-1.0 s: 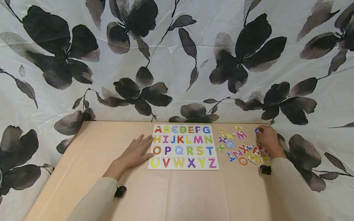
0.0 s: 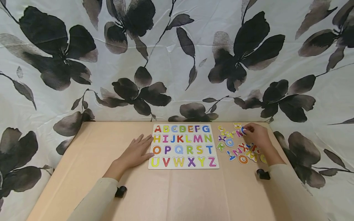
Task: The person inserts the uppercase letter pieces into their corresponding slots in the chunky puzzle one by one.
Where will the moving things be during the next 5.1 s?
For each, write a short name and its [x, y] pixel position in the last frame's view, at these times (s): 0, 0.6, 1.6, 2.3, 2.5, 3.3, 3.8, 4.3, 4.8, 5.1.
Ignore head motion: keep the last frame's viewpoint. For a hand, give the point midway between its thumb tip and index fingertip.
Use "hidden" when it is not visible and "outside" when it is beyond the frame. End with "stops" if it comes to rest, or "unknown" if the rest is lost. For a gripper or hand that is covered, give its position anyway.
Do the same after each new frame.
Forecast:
blue letter G piece: [244, 130] [222, 128] [205, 129] stops
yellow letter H piece: [238, 126] [238, 126] [238, 126] [238, 126] [238, 126] [237, 126] [237, 128] [235, 128] [219, 130] [207, 132]
right hand: [244, 130] [222, 128] [204, 129] [205, 128] [211, 128] [237, 126] [238, 127] [236, 127] [221, 130] [207, 132]

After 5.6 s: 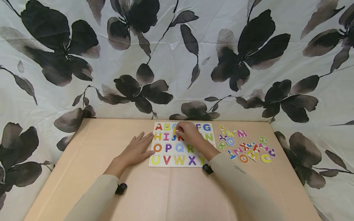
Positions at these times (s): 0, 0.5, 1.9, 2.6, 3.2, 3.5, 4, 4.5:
yellow letter H piece: [175, 131] [160, 132] [158, 137] stops
pink letter I piece: [263, 147] [263, 147] [263, 147] [263, 147] [263, 148] [263, 148] [263, 147] [250, 140]
right hand: [175, 132] [159, 133] [172, 137] [228, 136] [261, 143] [264, 148] [264, 148] [250, 142]

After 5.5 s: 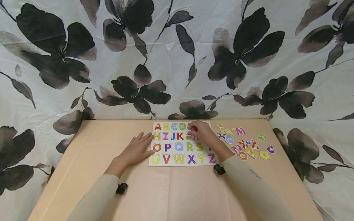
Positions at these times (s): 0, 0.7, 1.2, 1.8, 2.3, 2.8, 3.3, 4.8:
pink letter I piece: [190, 131] [166, 136] stops
blue letter J piece: [248, 143] [248, 143] [248, 143] [248, 143] [248, 143] [248, 142] [248, 142] [216, 136]
right hand: [187, 132] [163, 136] [162, 138] [165, 135] [191, 135] [224, 138] [247, 140] [216, 136]

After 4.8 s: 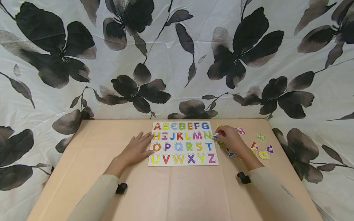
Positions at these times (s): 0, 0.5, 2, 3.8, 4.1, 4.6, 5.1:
blue letter J piece: [216, 136] [191, 135] [173, 134] stops
right hand: [216, 136] [189, 135] [171, 135] [237, 136] [243, 138] [249, 141] [243, 144]

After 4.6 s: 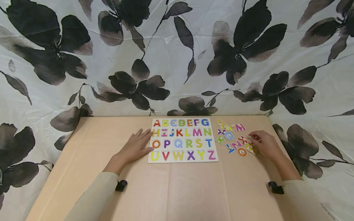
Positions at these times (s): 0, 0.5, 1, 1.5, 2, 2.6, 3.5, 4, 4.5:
red letter K piece: [242, 141] [242, 140] [238, 136] [220, 134] [198, 132] [180, 131] stops
right hand: [249, 139] [243, 141] [239, 138] [220, 133] [197, 131] [178, 131] [174, 132] [180, 131] [210, 129]

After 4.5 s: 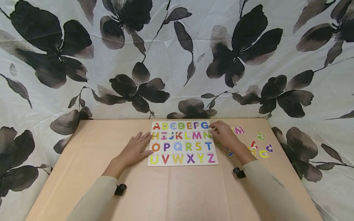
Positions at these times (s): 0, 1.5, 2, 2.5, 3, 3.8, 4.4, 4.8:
yellow-green letter L piece: hidden [224, 129] [201, 132] [187, 134] stops
right hand: [209, 130] [223, 128] [199, 132] [185, 135] [183, 136] [194, 132] [231, 127] [239, 129]

